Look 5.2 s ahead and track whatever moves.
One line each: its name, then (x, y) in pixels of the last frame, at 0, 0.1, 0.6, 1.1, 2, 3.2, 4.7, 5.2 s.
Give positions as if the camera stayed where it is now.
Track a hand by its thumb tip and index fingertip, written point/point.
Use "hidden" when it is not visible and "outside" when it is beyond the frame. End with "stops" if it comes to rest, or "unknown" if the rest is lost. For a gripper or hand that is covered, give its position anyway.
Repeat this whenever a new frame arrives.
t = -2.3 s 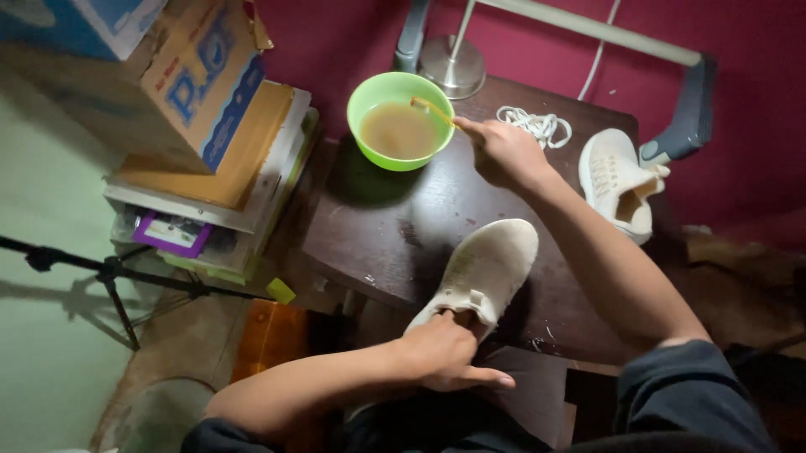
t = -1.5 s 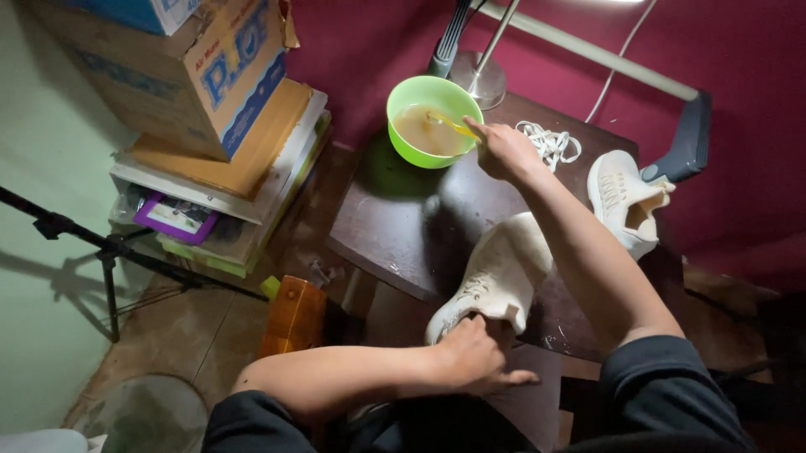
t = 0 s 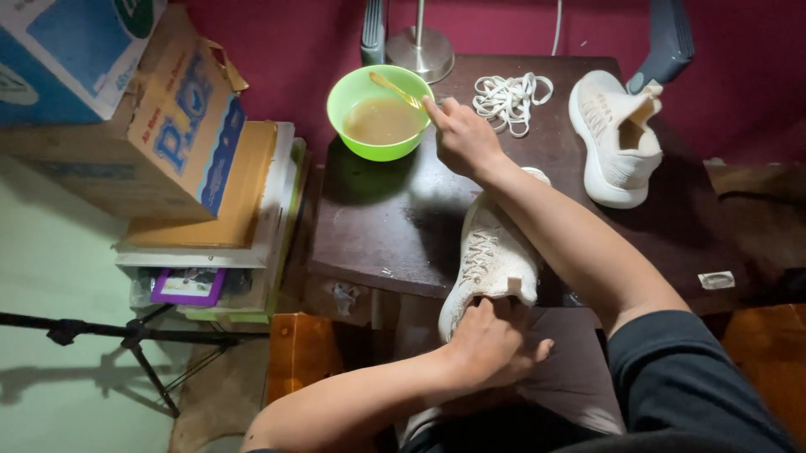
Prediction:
cream knit sneaker: (494, 258) (495, 257) (494, 258) (493, 256) (496, 260) (490, 257) (464, 258) (460, 256)
yellow toothbrush: (403, 93) (408, 109) (397, 105) (397, 105) (396, 98) (404, 96) (502, 299) (521, 272)
left hand: (548, 347)/(516, 313) (548, 347)/(507, 324) (550, 343)/(507, 337) (551, 342)/(507, 344) (544, 341)/(515, 309) (545, 340)/(510, 303) (490, 342)/(477, 326) (493, 358)/(462, 333)
right hand: (448, 132)/(425, 102) (450, 134)/(426, 104) (447, 140)/(418, 109) (447, 130)/(418, 103) (445, 131)/(419, 107) (442, 120)/(422, 94) (563, 331)/(533, 305) (579, 311)/(549, 273)

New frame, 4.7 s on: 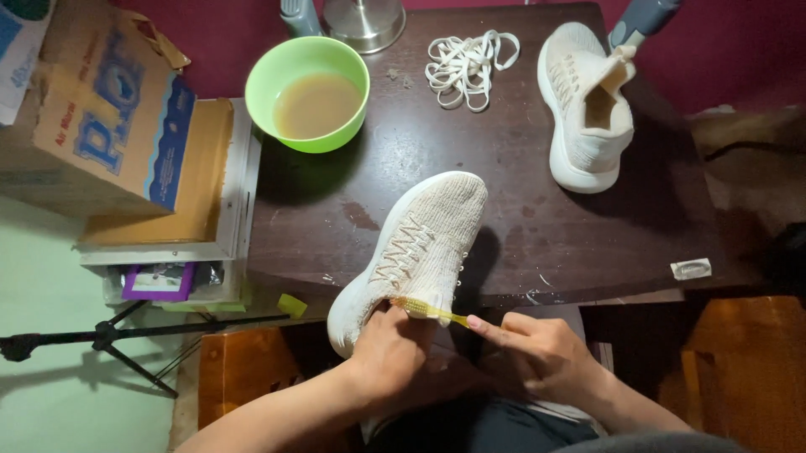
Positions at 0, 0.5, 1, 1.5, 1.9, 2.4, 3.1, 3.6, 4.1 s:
cream knit sneaker: (413, 258) (410, 255) (409, 251) (407, 252) (407, 252) (405, 250) stops
yellow toothbrush: (441, 313) (465, 281) (439, 274) (447, 273) (450, 282) (456, 281) (467, 205) (479, 200) (445, 229)
left hand: (438, 349)/(427, 331) (443, 364)/(412, 338) (433, 352)/(407, 334) (437, 367)/(407, 330) (438, 351)/(420, 319) (426, 328)/(408, 334) (422, 341)/(395, 299) (442, 343)/(412, 293) (451, 353)/(421, 302)
right hand: (506, 346)/(472, 321) (528, 319)/(490, 283) (517, 315)/(472, 278) (518, 316)/(474, 274) (516, 328)/(475, 289) (522, 331)/(478, 291) (512, 257)/(484, 220) (515, 257)/(492, 218) (505, 274)/(471, 238)

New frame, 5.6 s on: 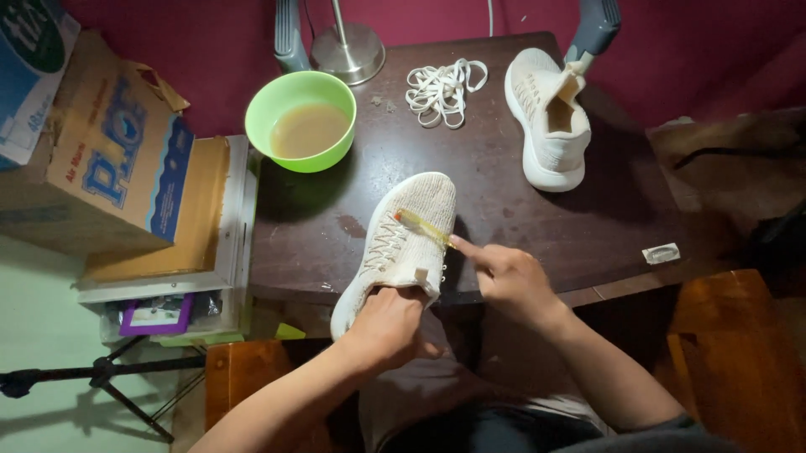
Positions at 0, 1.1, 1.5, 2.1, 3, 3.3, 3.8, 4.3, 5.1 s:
cream knit sneaker: (399, 252) (390, 245) (373, 245) (362, 242) (364, 247) (363, 251) (370, 254) (369, 248) (360, 248)
yellow toothbrush: (431, 230) (473, 200) (447, 213) (441, 169) (418, 210) (404, 215) (381, 252) (416, 223) (414, 246)
left hand: (435, 316)/(416, 317) (393, 318)/(395, 267) (370, 288)/(382, 253) (362, 277)/(349, 268) (299, 207)/(359, 271) (295, 200)/(350, 263) (311, 213)/(396, 234) (300, 197)/(395, 238) (304, 209)/(369, 244)
right hand: (490, 260)/(461, 226) (504, 252)/(485, 220) (480, 259)/(464, 230) (484, 208)/(455, 183) (451, 267)/(429, 231) (452, 281)/(415, 234) (440, 304)/(400, 256) (455, 274)/(433, 240) (476, 274)/(445, 244)

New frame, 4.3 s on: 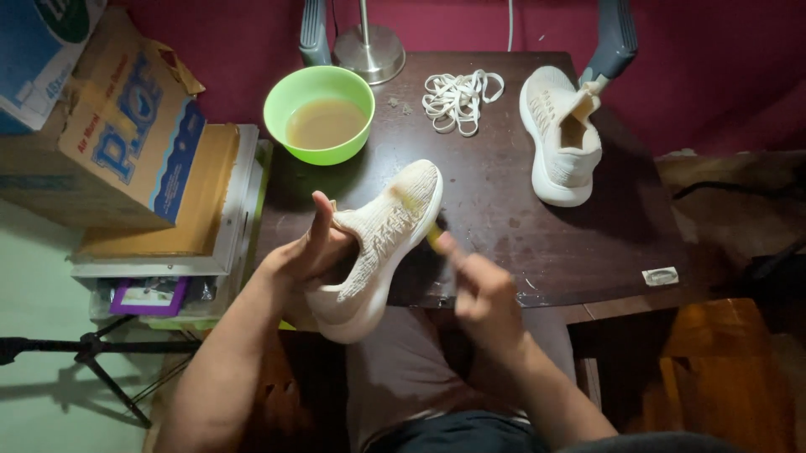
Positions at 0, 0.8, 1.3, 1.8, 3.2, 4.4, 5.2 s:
cream knit sneaker: (378, 243) (365, 244) (366, 243) (362, 242) stops
yellow toothbrush: (424, 223) (420, 246) (435, 215) (384, 286) (343, 329) (396, 234) (367, 259)
left hand: (316, 186)/(403, 235) (314, 201)/(373, 242) (308, 189)/(391, 219) (302, 187)/(386, 222) (311, 188)/(311, 238) (303, 185)/(359, 215) (288, 189)/(321, 248)
right hand: (459, 276)/(440, 241) (478, 278)/(450, 247) (462, 272)/(443, 242) (431, 307)/(412, 298) (404, 358)/(375, 336) (433, 292)/(407, 263) (413, 299)/(401, 268)

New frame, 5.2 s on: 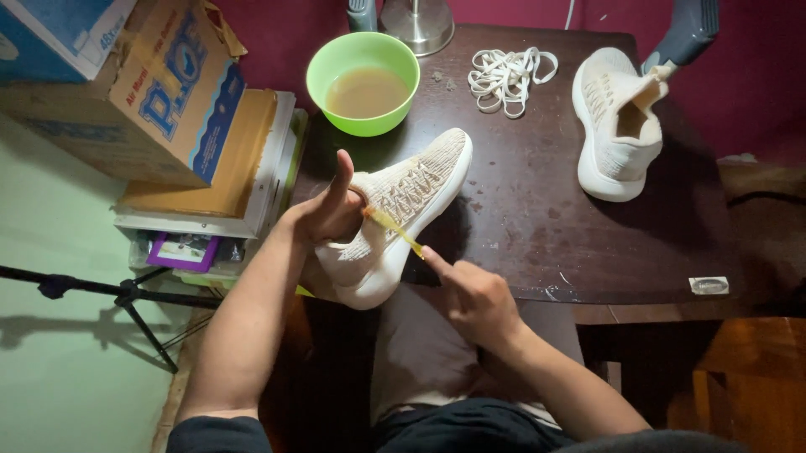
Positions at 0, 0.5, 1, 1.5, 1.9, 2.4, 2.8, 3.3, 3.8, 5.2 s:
cream knit sneaker: (394, 214) (391, 214) (397, 217) (397, 218) (411, 218) (426, 279) (429, 253) (412, 262) (409, 257) (416, 249)
yellow toothbrush: (401, 233) (440, 193) (484, 175) (479, 178) (532, 148) (525, 220) (450, 248) (456, 243) (446, 268) (505, 231)
left hand: (328, 154)/(355, 217) (337, 157)/(375, 210) (349, 164)/(405, 208) (396, 197)/(386, 231) (415, 230)/(382, 245) (403, 250)/(414, 261) (397, 243)/(415, 214) (395, 226)/(399, 197) stops
right hand: (442, 278)/(435, 245) (473, 241)/(456, 207) (520, 232)/(501, 195) (528, 229)/(500, 194) (550, 197)/(542, 166) (538, 277)/(540, 246) (457, 299)/(458, 264) (497, 284)/(483, 256) (504, 304)/(467, 270) (550, 282)/(524, 248)

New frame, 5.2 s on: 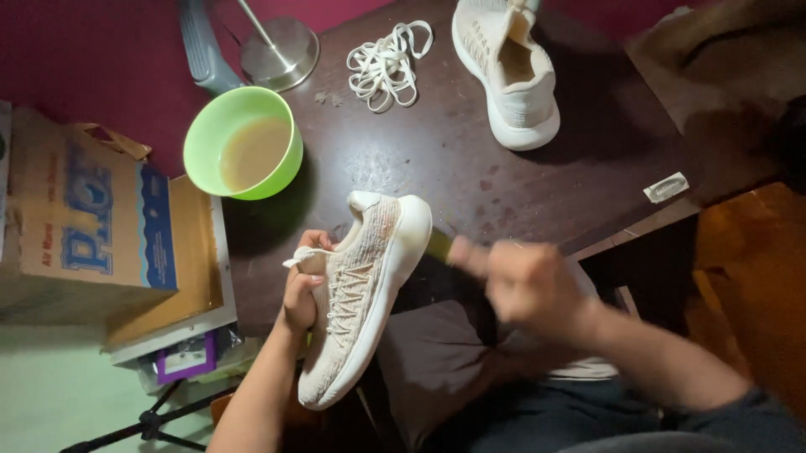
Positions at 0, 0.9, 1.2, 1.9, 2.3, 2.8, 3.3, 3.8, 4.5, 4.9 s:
cream knit sneaker: (359, 292) (360, 291) (363, 289) (365, 295) (365, 300) (362, 295) (365, 296) (366, 296) (376, 304) (378, 316)
yellow toothbrush: (431, 240) (399, 304) (410, 264) (393, 365) (404, 368) (404, 274) (448, 193) (443, 201) (437, 251) (450, 256)
left hand: (321, 279)/(327, 246) (324, 279)/(329, 250) (322, 279)/(329, 248) (324, 289)/(333, 261) (326, 295)/(333, 267) (325, 286)/(338, 242) (327, 288)/(338, 246) (330, 290)/(340, 249) (335, 296)/(342, 267) (338, 298)/(345, 272)
right hand: (497, 271)/(456, 250) (484, 305)/(437, 290) (478, 291)/(435, 269) (487, 388)/(425, 357) (485, 423)/(424, 388) (472, 296)/(431, 280) (495, 247)/(468, 220) (495, 247)/(466, 218) (502, 313)/(464, 262) (504, 333)/(473, 282)

